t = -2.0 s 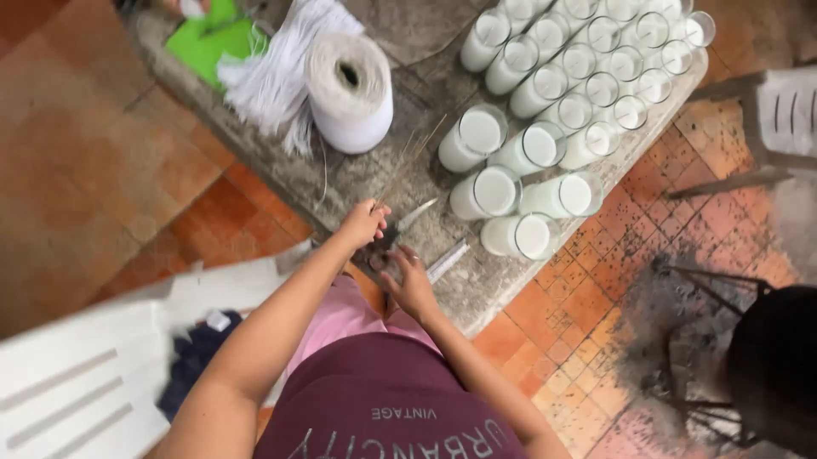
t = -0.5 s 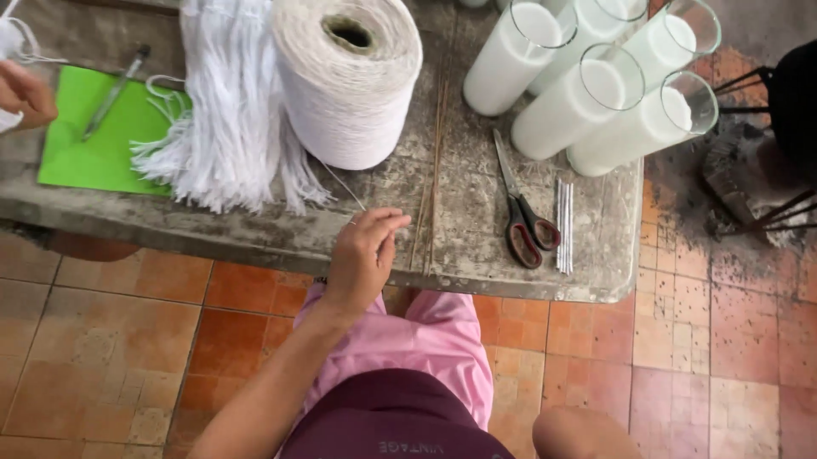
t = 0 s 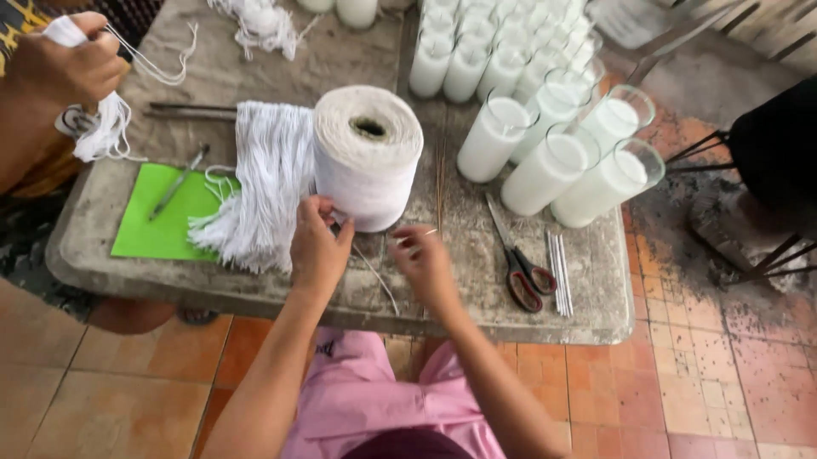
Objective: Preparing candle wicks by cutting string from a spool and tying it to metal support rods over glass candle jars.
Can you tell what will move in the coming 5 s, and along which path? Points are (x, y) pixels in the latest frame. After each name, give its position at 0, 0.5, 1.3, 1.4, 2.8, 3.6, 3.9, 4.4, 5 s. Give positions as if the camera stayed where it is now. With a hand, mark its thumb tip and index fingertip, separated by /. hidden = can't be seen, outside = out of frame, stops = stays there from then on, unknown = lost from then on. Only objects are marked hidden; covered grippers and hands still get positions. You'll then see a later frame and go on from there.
large spool of white string: (366, 156) (375, 165) (406, 192) (394, 197) (363, 334) (398, 185) (356, 242) (370, 222) (370, 171)
loose strand of white string: (373, 270) (348, 254) (372, 294) (372, 294) hidden (371, 266) (394, 265) (457, 262) (484, 355)
left hand: (344, 223)/(328, 209) (363, 195)/(380, 137) (419, 222)/(418, 181) (410, 226)/(408, 186) (257, 338)/(252, 271) (347, 185)/(307, 197) (275, 232)/(254, 230) (383, 261)/(356, 238) (388, 309)/(383, 295)
right hand: (387, 253)/(392, 240) (354, 269)/(363, 275) (397, 250)/(464, 194) (388, 255)/(440, 190) (421, 234)/(430, 249) (379, 263)/(339, 284) (425, 201)/(406, 206) (538, 320)/(540, 384) (773, 426)/outside

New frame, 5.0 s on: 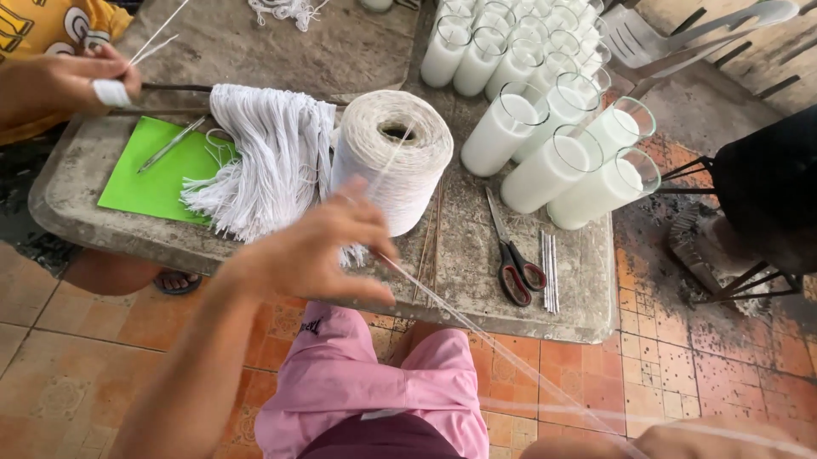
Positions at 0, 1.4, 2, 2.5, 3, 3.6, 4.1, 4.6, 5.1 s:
loose strand of white string: (485, 338) hidden (397, 284) (328, 282) (446, 240) (369, 296) (406, 290) (425, 237) (430, 237)
left hand: (396, 283)/(391, 269) (485, 212)/(518, 216) (345, 217)/(349, 214) (339, 194)/(335, 200) (437, 239)/(440, 251) (475, 113)/(478, 59) (391, 210)/(406, 185) (277, 228)/(286, 228) (417, 294)/(423, 304)
right hand: (763, 422)/outside (383, 295)/(387, 317) (467, 328)/(476, 363) (455, 345)/(460, 352) (507, 189)/(509, 232) (321, 369)/(352, 386) (456, 278)/(464, 300) (618, 221)/(608, 262) (500, 234)/(487, 264)

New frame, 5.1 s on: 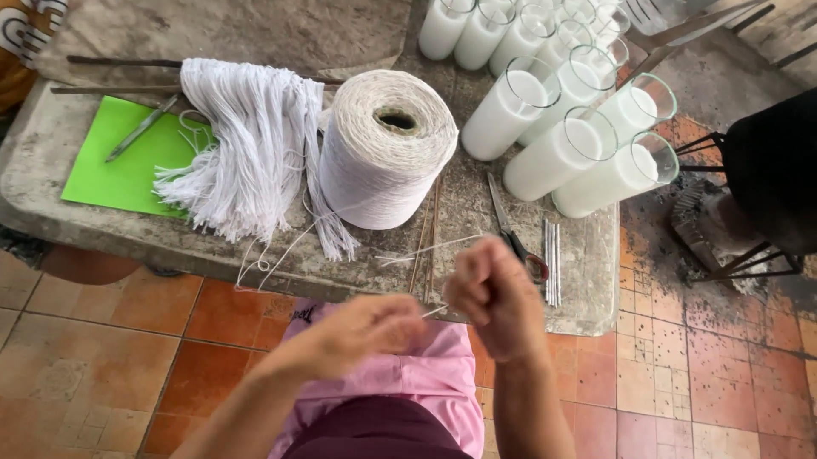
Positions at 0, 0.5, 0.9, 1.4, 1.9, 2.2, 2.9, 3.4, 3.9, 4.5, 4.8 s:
loose strand of white string: (421, 255) (306, 272) (318, 277) (427, 270) (422, 263) (422, 259) (465, 270) (449, 263) (437, 261) (425, 265) (414, 257)
scissors with red and black handles: (511, 236) (511, 236) (511, 236) (511, 236) (511, 236) (505, 241) (608, 297) (604, 269) (594, 288) stops
left hand: (408, 316)/(416, 322) (392, 287)/(402, 272) (436, 268)/(446, 282) (431, 282)/(436, 267) (425, 271)/(429, 270) (419, 265)/(425, 262) (458, 275)/(462, 273) (446, 266)/(447, 261) (432, 269)/(435, 265) (419, 272)/(424, 268) (415, 262)/(417, 259)
right hand: (499, 251)/(484, 285) (414, 291)/(402, 317) (409, 295)/(392, 286) (450, 256)/(432, 245) (477, 247)/(471, 238) (491, 261)/(513, 238) (595, 298)/(613, 291) (584, 270)/(599, 264) (551, 221)/(611, 215) (579, 202)/(631, 202) (449, 244)/(456, 242)

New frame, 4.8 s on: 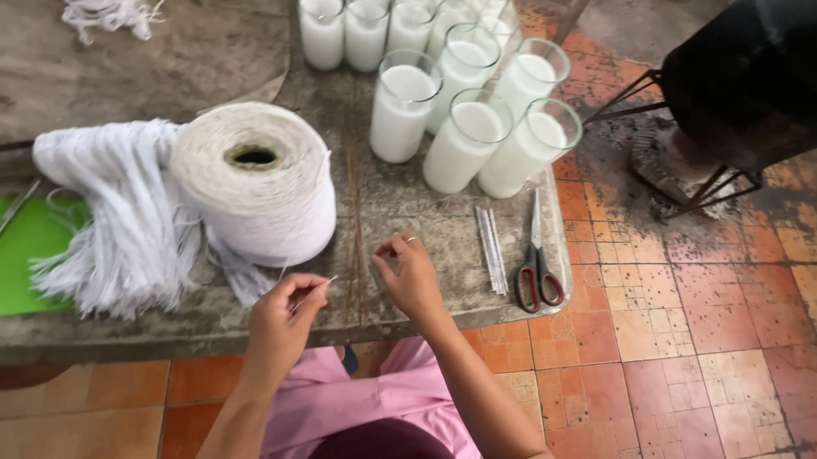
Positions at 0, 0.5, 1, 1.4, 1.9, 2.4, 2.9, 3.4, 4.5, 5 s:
loose strand of white string: (324, 283) (340, 281) (354, 266) (359, 261) (187, 359) (185, 292) (240, 317) (341, 274) (302, 319) (302, 319)
left hand: (326, 288)/(329, 284) (321, 291)/(326, 288) (327, 283)/(337, 280) (151, 289)/(154, 284) outside (77, 319)/(78, 311) (220, 303)/(226, 293) (323, 255)/(324, 246) (498, 155)/(446, 100) (516, 142)/(463, 87)
right hand: (373, 256)/(380, 251) (344, 271)/(360, 264) (341, 281)/(328, 283) (518, 224)/(496, 258) (286, 339)/(283, 366) (307, 293)/(302, 286) (349, 259)/(362, 223) (358, 251)/(356, 240) (503, 195)/(509, 183) (515, 227)/(516, 211)

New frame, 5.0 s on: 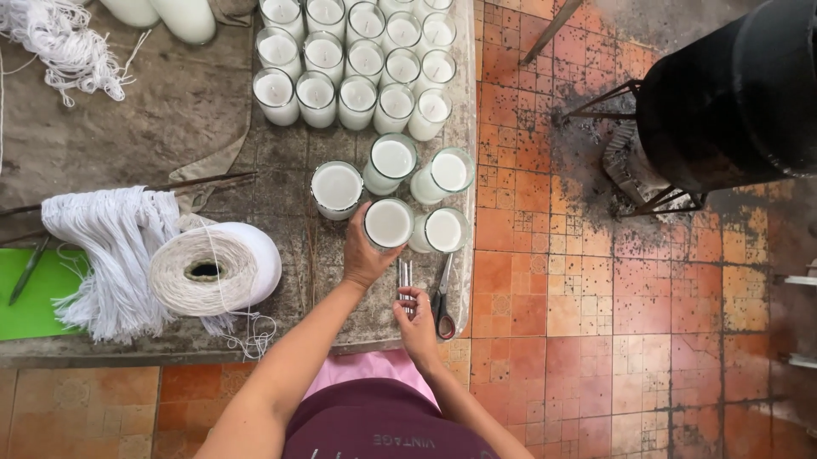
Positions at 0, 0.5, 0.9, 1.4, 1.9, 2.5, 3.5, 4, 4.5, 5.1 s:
tall glass candle jar: (387, 224) (387, 225) (387, 225) (387, 226) (390, 226) (388, 227) (513, 355) (679, 378) (738, 187) outside
left hand: (405, 246)/(366, 205) (406, 246)/(368, 206) (406, 246)/(369, 207) (406, 247)/(370, 207) (413, 247)/(371, 201) (406, 246)/(376, 198) (544, 401)/(540, 332) (726, 426)/(748, 361) (768, 211)/(792, 138) outside
right hand: (396, 307)/(402, 291) (396, 287)/(399, 274) (393, 290)/(397, 276) (395, 292)/(399, 280) (398, 295)/(405, 280) (383, 281)/(400, 267) (495, 375)/(540, 326) (645, 399)/(705, 356) (740, 215)/(768, 157) outside

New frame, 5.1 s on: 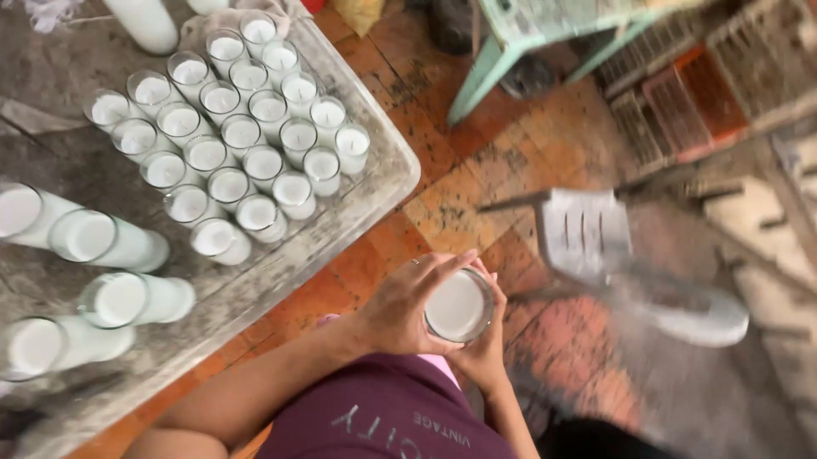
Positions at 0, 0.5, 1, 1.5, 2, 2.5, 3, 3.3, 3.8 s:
tall glass candle jar: (456, 306) (506, 90) outside outside outside outside outside outside outside
left hand: (466, 348)/(468, 259) (524, 126)/(495, 39) outside outside outside outside outside outside outside
right hand: (429, 346)/(482, 281) (495, 133)/(506, 66) (460, 12)/outside outside outside outside outside outside outside

